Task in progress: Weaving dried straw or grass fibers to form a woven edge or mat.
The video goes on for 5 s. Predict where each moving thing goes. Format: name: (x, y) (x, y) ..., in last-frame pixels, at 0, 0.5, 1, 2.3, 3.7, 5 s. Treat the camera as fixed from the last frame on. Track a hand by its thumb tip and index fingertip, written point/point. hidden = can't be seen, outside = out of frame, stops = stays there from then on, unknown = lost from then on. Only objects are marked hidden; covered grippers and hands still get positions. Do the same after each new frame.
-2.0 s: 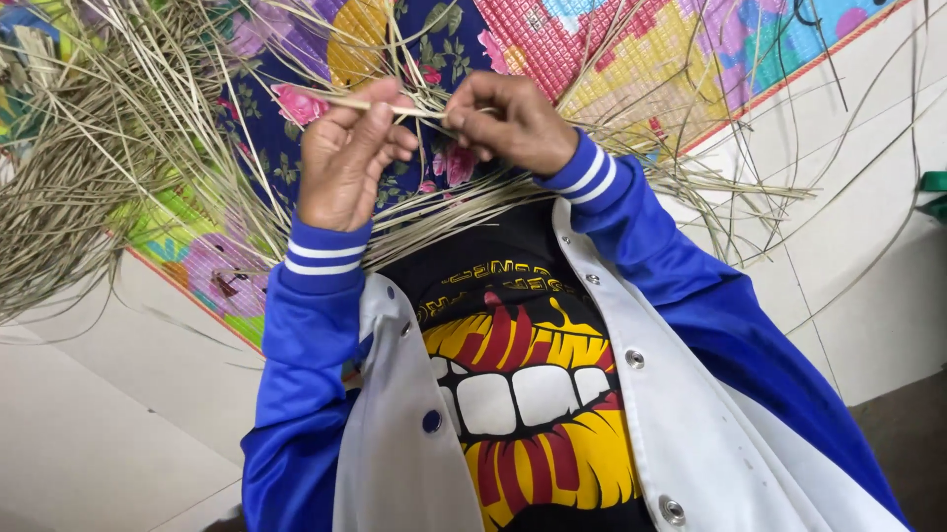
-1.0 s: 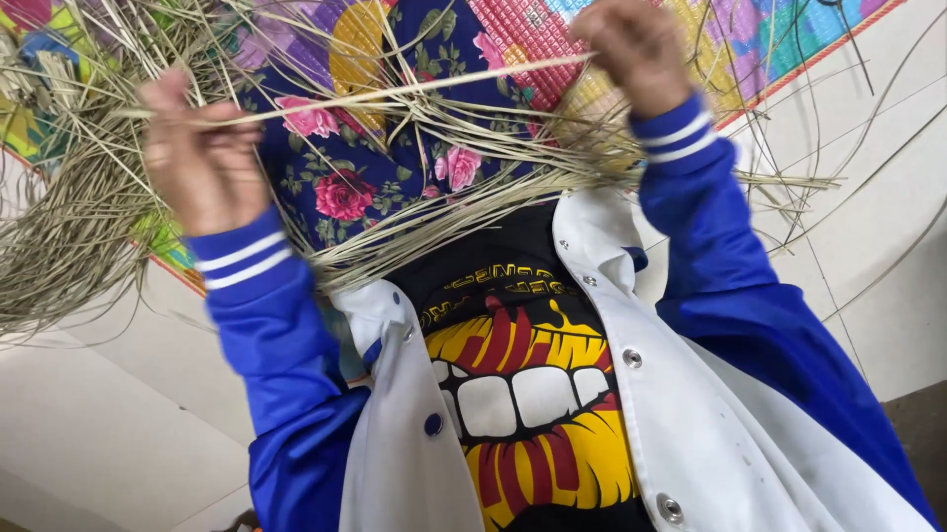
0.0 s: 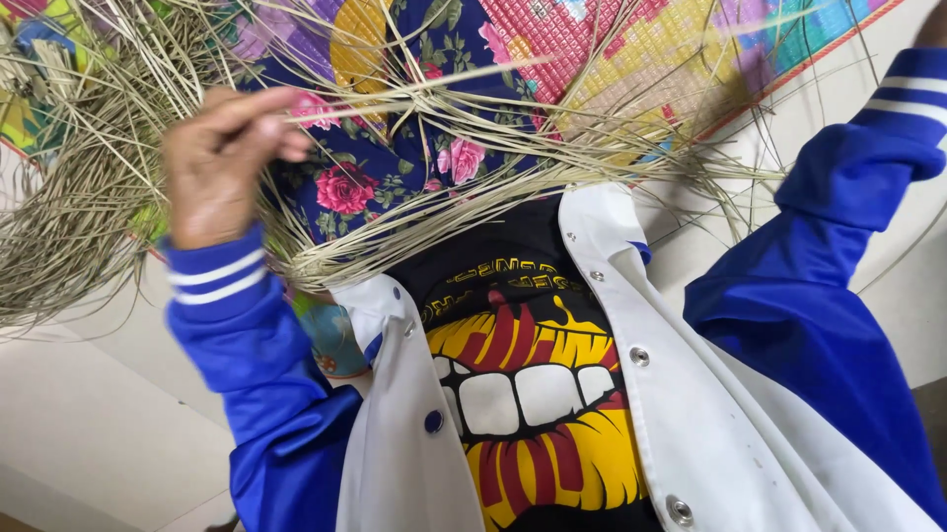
woven straw piece with long loose ends: (417, 96) (417, 96) (429, 111) stops
single long straw strand: (459, 77) (423, 96) (396, 111) hidden hidden hidden
left hand: (282, 119)/(288, 97) (465, 178)/(456, 172) (417, 119)/(413, 120) (423, 120)/(420, 119) unknown

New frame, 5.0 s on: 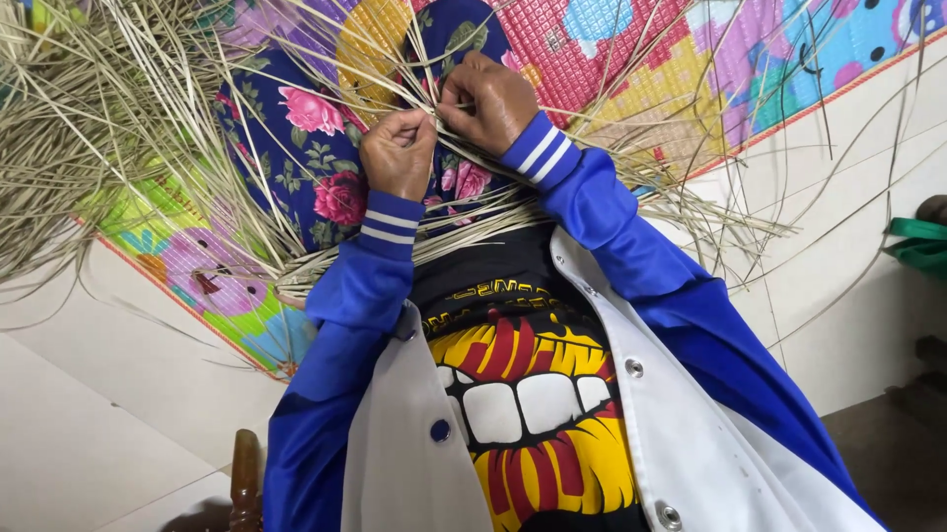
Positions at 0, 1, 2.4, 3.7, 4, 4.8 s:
left hand: (431, 125)/(428, 120) (436, 123)/(437, 118) (443, 128)/(436, 122) (449, 117)/(445, 111) stops
right hand: (446, 106)/(459, 108) (453, 129)/(456, 131) (454, 127)/(455, 130) (454, 133)/(460, 119) (452, 124)/(456, 122) (455, 132)/(465, 130)

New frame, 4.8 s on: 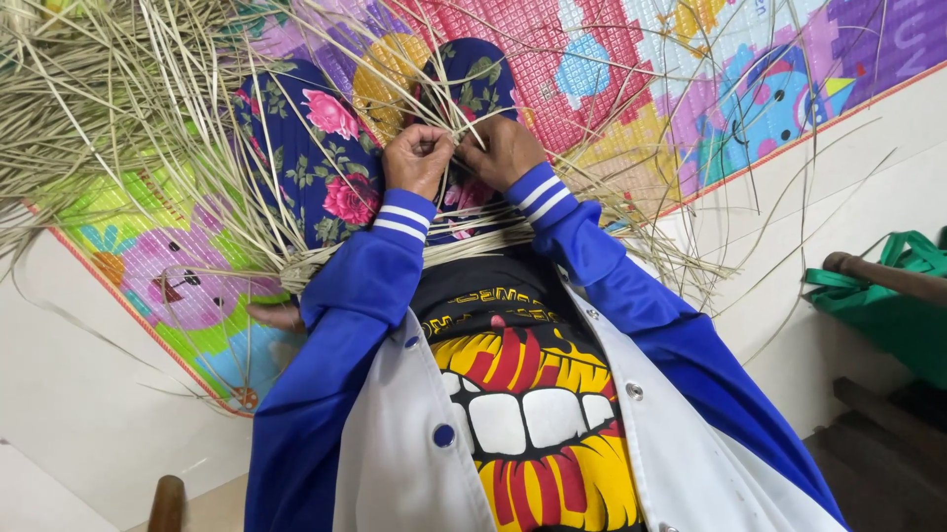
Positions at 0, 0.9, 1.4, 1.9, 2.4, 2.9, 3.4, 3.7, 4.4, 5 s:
left hand: (451, 138)/(449, 134) (455, 143)/(452, 140) (456, 147)/(450, 151) (455, 150)/(449, 154) (450, 142)/(447, 150) (325, 86)/(325, 89) (441, 157)/(450, 176) (457, 155)/(450, 131) (447, 148)/(446, 146) (446, 145)/(447, 143)
right hand: (464, 151)/(471, 151) (476, 133)/(480, 131) (491, 140)/(489, 144) (881, 93)/(929, 106) (466, 176)/(478, 161) (472, 160)/(484, 170) (476, 145)/(492, 157) (472, 146)/(494, 146) (473, 141)/(488, 144) (480, 128)/(483, 121)

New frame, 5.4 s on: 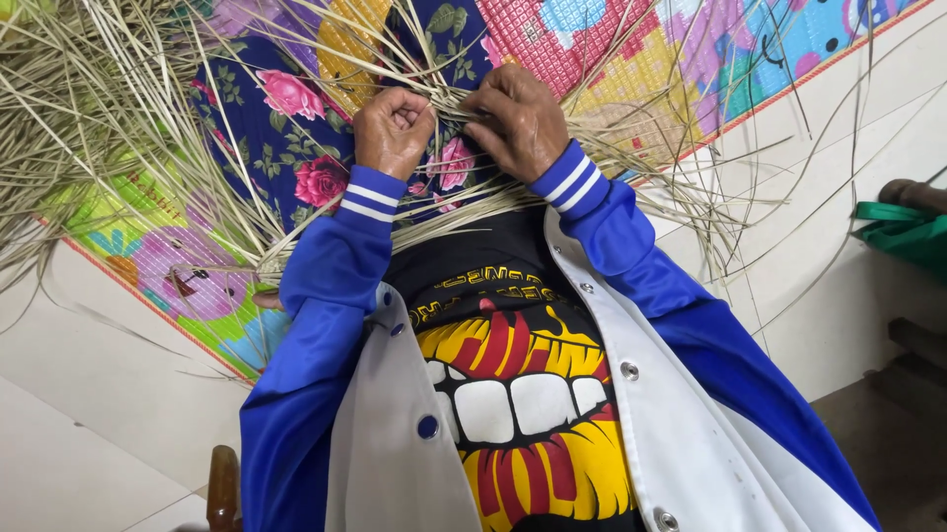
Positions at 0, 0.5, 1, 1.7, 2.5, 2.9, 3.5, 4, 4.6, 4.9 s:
woven straw piece with long loose ends: (442, 102) (439, 96) (435, 99) (444, 79) (466, 77) (460, 86) (446, 94) (442, 97) (450, 109) (450, 110)
left hand: (430, 115)/(428, 115) (432, 114)/(421, 106) (414, 99)/(406, 104) (445, 144)/(448, 143) outside (397, 93)/(397, 84) (435, 98)/(426, 89) (434, 100)/(425, 97) (447, 115)/(437, 113) (447, 122)/(435, 104)
right hand: (464, 122)/(470, 109) (445, 114)/(448, 104) (448, 112)/(455, 107) (457, 109)/(468, 98) (477, 92)/(478, 72) (466, 93)/(474, 81) (451, 106)/(464, 95) (456, 118)/(462, 100) (460, 103)/(469, 77) (459, 106)/(457, 96)

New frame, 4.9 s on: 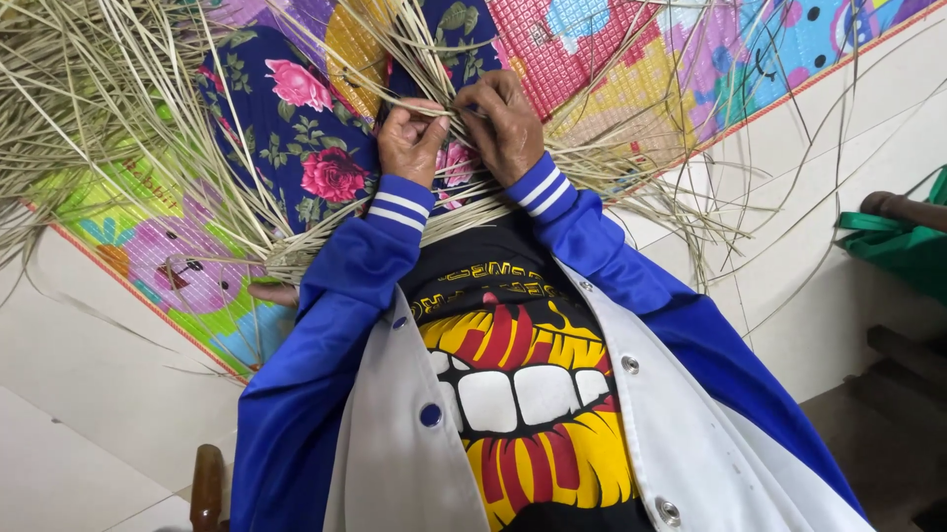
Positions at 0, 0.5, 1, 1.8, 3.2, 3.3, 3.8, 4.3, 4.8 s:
woven straw piece with long loose ends: (451, 115) (446, 116) (447, 113) (438, 107) (437, 109) (436, 109) (440, 96) (453, 100) (455, 100)
left hand: (447, 127)/(436, 110) (445, 125)/(439, 117) (443, 122)/(437, 116) (424, 102)/(421, 79) (430, 121)/(419, 127) (431, 116)/(420, 125) (436, 106)/(436, 104) (444, 111)/(441, 112) (442, 110)/(441, 115)
right hand: (461, 112)/(459, 101) (456, 110)/(448, 109) (451, 111)/(447, 107) (443, 112)/(441, 105) (435, 113)/(443, 102) (436, 102)/(443, 95) (442, 91)/(436, 63) (458, 106)/(452, 100) (467, 109)/(471, 111)

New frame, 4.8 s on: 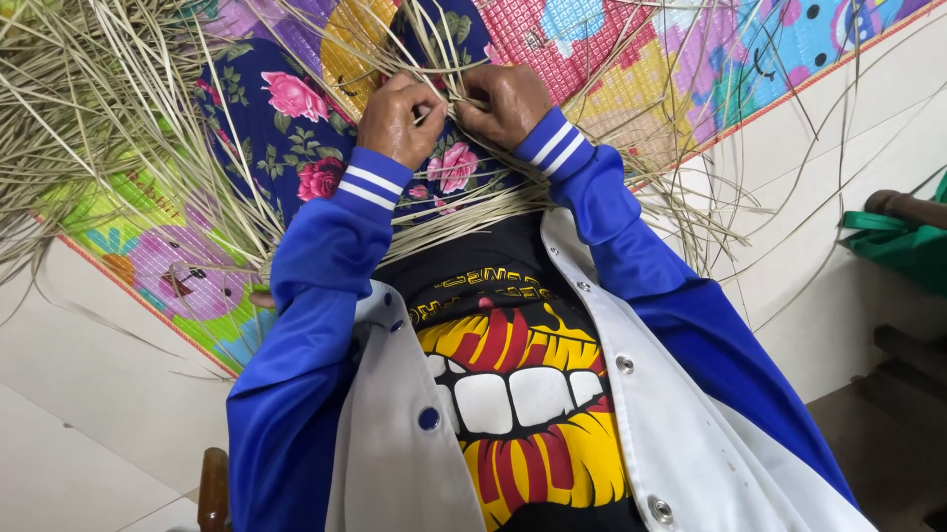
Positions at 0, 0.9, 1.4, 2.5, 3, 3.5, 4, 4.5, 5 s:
right hand: (464, 106)/(468, 108) (462, 126)/(466, 124) (474, 110)/(474, 106) (474, 129)/(476, 134) (480, 135)/(486, 124) (479, 127)/(474, 134) (466, 125)/(475, 123) (464, 113)/(464, 117) (488, 48)/(489, 46)

